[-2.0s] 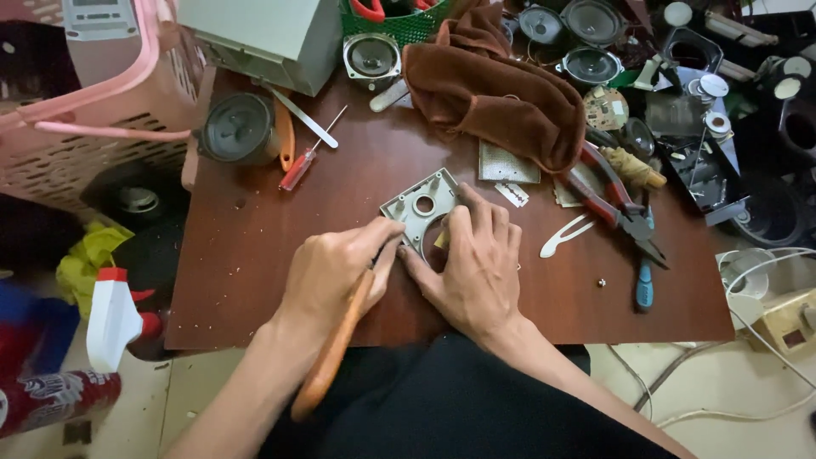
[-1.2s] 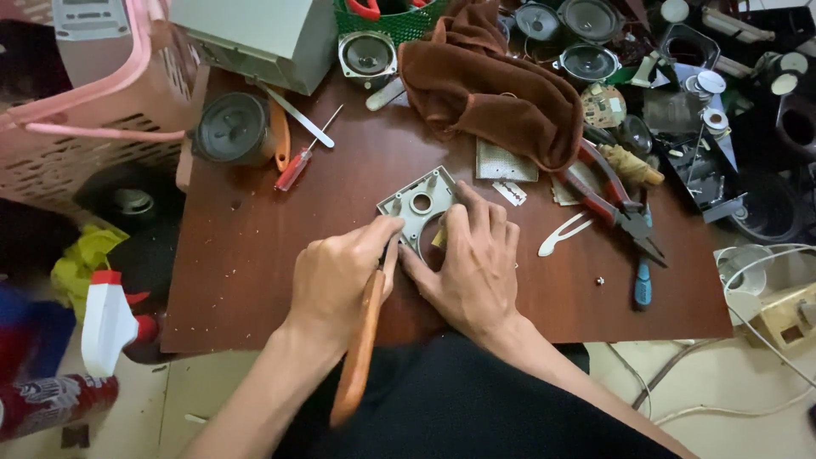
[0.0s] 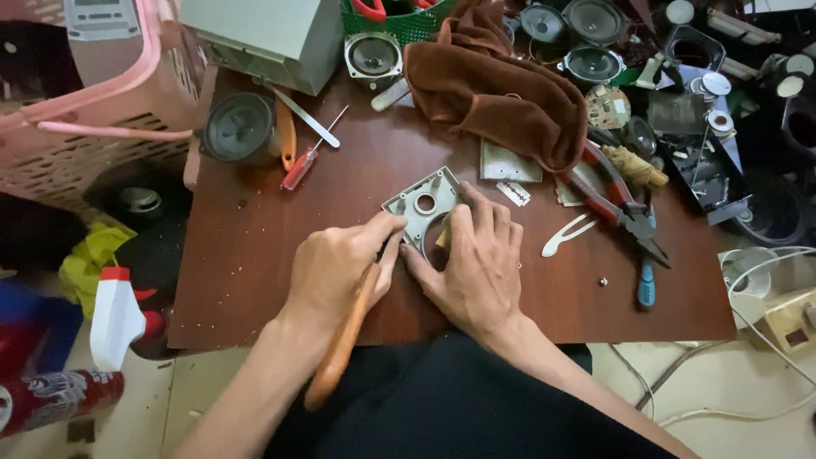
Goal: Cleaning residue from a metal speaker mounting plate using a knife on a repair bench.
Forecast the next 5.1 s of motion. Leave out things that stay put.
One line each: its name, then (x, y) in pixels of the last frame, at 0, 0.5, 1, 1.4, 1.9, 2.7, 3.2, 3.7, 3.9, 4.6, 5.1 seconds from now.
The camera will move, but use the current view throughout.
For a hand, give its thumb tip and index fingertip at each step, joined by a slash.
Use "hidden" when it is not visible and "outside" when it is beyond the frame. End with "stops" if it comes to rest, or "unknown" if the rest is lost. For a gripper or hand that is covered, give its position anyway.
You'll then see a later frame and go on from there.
wooden-handled knife: (357, 311) (359, 304) (341, 301) (344, 315) (355, 314) (349, 304) (356, 303) (356, 308) (351, 307) (359, 308) (373, 312)
left hand: (390, 239)/(398, 230) (391, 241)/(396, 231) (388, 236)/(395, 229) (392, 248)/(401, 239) (389, 242)/(397, 235) (396, 240)/(398, 230) (392, 242)/(395, 230) (389, 239)/(394, 230) (392, 240)/(398, 230) (392, 248)/(399, 237) (401, 251)/(406, 245)

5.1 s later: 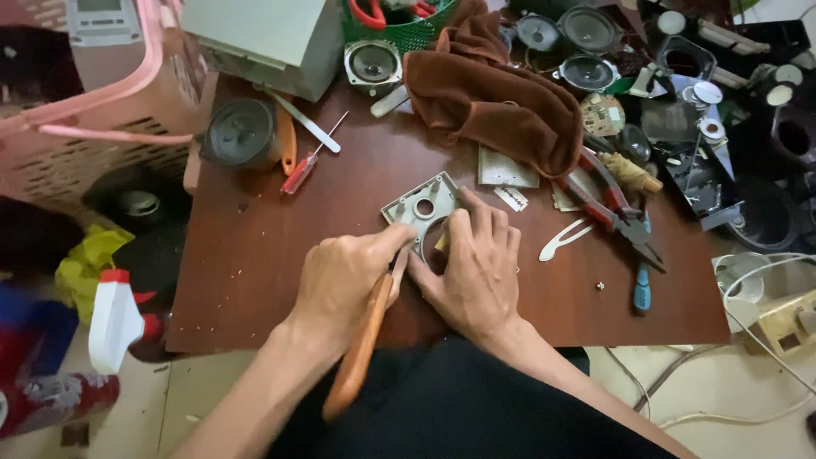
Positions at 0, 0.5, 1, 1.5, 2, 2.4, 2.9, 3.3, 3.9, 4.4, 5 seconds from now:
wooden-handled knife: (372, 316) (373, 314) (374, 316) (382, 313) (368, 302) (384, 316) (274, 268) (274, 265) (273, 239) (304, 244) (359, 301)
left hand: (400, 256)/(405, 250) (395, 256)/(404, 244) (397, 256)/(401, 250) (394, 270)/(400, 248) (386, 246)/(389, 235) (407, 259)/(407, 250) (377, 230)/(383, 220) (376, 241)/(388, 228) (382, 229)/(391, 222) (389, 249)/(398, 245) (369, 262)/(383, 251)
right hand: (409, 256)/(450, 238) (405, 254)/(450, 239) (407, 257)/(447, 240) (406, 255)/(449, 241) (402, 254)/(448, 241) (410, 256)/(450, 240) (418, 270)/(451, 239) (413, 281)/(438, 234) (389, 277)/(433, 228) stops

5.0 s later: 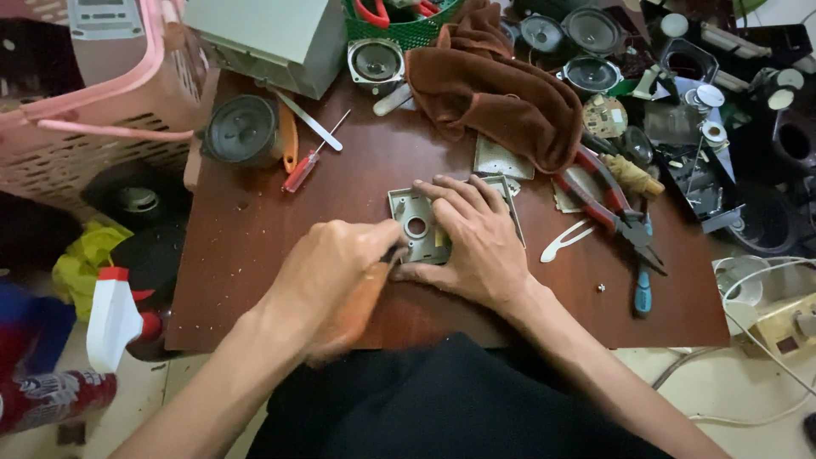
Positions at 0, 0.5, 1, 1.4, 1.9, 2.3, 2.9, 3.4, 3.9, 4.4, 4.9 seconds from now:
wooden-handled knife: (360, 300) (360, 286) (335, 316) (381, 288) (308, 253) (348, 256) (368, 278) (384, 283) (367, 277) (373, 265) (344, 254)
left hand: (370, 260)/(384, 250) (396, 255)/(404, 241) (394, 245)/(399, 241) (402, 233)/(407, 231) (382, 230)/(389, 223) (392, 230)/(394, 238) (397, 237)/(399, 238) (387, 235)/(388, 240) (384, 233)/(393, 236) (384, 223)/(385, 225) (373, 218)/(376, 223)
right hand: (396, 275)/(434, 230) (400, 258)/(439, 221) (410, 237)/(455, 215) (415, 247)/(460, 215) (418, 251)/(460, 217) (418, 255)/(456, 221) (415, 252)/(455, 225) (414, 251)/(450, 228) (414, 255)/(450, 228) (412, 247)/(450, 225) (407, 251)/(443, 225)

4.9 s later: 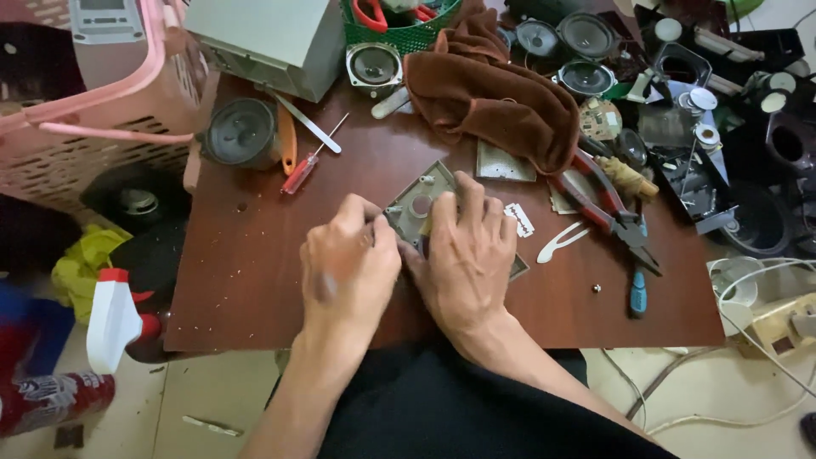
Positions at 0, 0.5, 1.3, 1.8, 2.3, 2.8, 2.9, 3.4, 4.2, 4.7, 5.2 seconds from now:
wooden-handled knife: (344, 255) (315, 289) (313, 238) (291, 248) (275, 245) (308, 250) (314, 256) (336, 271) (315, 274) (296, 256) (297, 247)
gray speaker mounting plate: (453, 231) (453, 230) (451, 228) (450, 230) (450, 229) (449, 229) (449, 228) (448, 229) (452, 215) (447, 208) (450, 186)
left hand: (373, 220)/(376, 225) (373, 235)/(381, 224) (377, 229)/(382, 228) (367, 228)/(371, 228) (357, 226)/(362, 224) (369, 227)/(369, 231) (369, 231)/(371, 230) (367, 232)/(369, 233) (391, 226)/(400, 216) (385, 221)/(393, 211) (387, 214)/(396, 207)
right hand: (407, 253)/(442, 227) (401, 251)/(444, 229) (405, 249)/(440, 223) (400, 249)/(436, 226) (401, 249)/(436, 225) (400, 249)/(435, 225) (400, 249)/(435, 225) (402, 251)/(435, 225) (403, 243)/(447, 205) (474, 239)/(515, 235) (468, 209)/(514, 202)

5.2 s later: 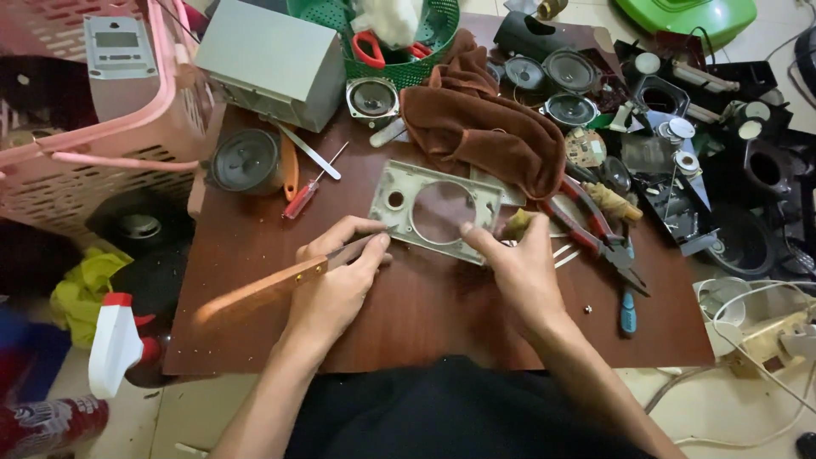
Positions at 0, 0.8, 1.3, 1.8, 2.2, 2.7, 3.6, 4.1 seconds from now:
wooden-handled knife: (296, 273) (266, 266) (279, 236) (268, 228) (267, 229) (263, 226) (284, 247) (279, 245)
gray speaker mounting plate: (442, 213) (446, 194) (445, 198) (442, 201) stops
left hand: (382, 240)/(391, 233) (366, 232)/(371, 225) (370, 219)/(370, 214) (367, 218)/(367, 214) (371, 219)/(373, 214) (364, 217)/(365, 212) (371, 223)/(376, 220) (371, 223)/(373, 217)
right hand: (460, 234)/(504, 227) (466, 202)/(482, 198) (467, 202)/(487, 194) (470, 207)/(487, 204) (469, 209)/(483, 213) stops

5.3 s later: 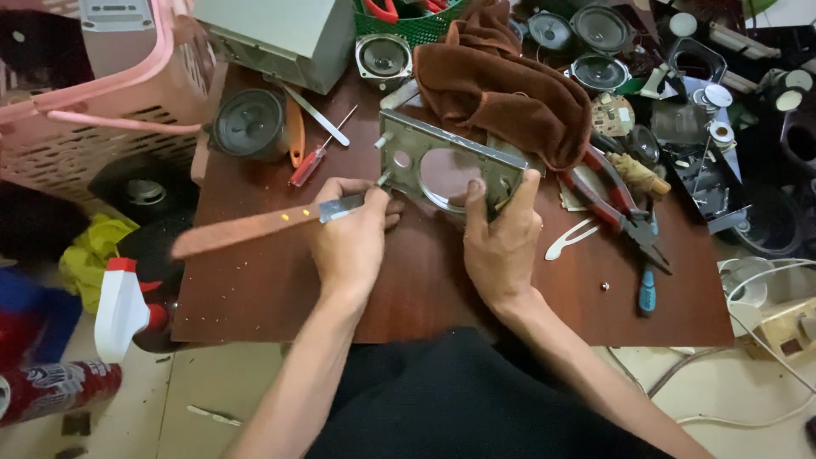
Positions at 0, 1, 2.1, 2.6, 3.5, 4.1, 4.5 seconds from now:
wooden-handled knife: (284, 219) (284, 215) (306, 238) (314, 242) (309, 236) stops
left hand: (380, 196)/(383, 188) (390, 198)/(387, 191) (391, 202)/(389, 200) (382, 203)/(382, 203) (392, 202)/(392, 200) stops

